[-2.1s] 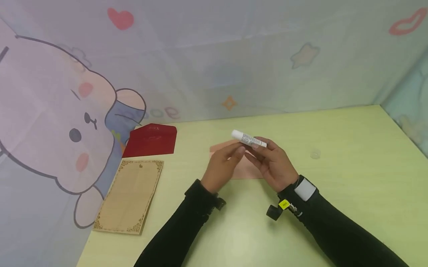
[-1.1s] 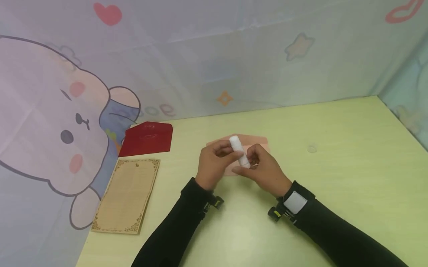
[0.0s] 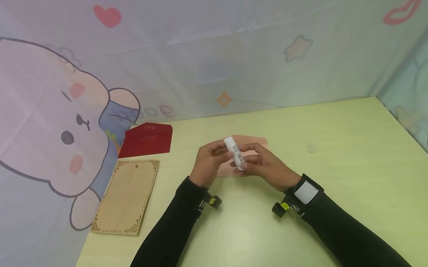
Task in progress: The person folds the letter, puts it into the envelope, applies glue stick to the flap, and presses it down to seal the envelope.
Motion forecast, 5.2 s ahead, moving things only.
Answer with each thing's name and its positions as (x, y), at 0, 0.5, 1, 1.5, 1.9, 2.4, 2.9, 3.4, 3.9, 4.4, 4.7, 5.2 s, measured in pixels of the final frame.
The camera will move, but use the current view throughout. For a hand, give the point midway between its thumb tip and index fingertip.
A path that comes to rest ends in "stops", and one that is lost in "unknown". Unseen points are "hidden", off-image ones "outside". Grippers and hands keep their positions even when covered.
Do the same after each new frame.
white glue stick: (235, 154) (239, 152) (278, 148) (293, 151) (295, 152) (299, 152) stops
left hand: (238, 148) (241, 149) (212, 137) (209, 135) (208, 136) (221, 135) (230, 148) (231, 158) (229, 159) (225, 161) (218, 162) (234, 160)
right hand: (245, 158) (247, 162) (281, 152) (297, 158) (298, 160) (275, 142) (242, 149) (239, 156) (254, 156) (247, 157) (255, 156) (247, 160)

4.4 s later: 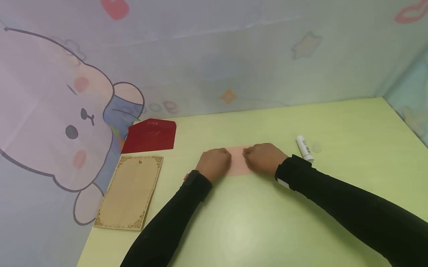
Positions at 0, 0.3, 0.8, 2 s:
left hand: (229, 158) (222, 160) (238, 158) (231, 158)
right hand: (251, 155) (260, 154) (252, 158) (270, 155)

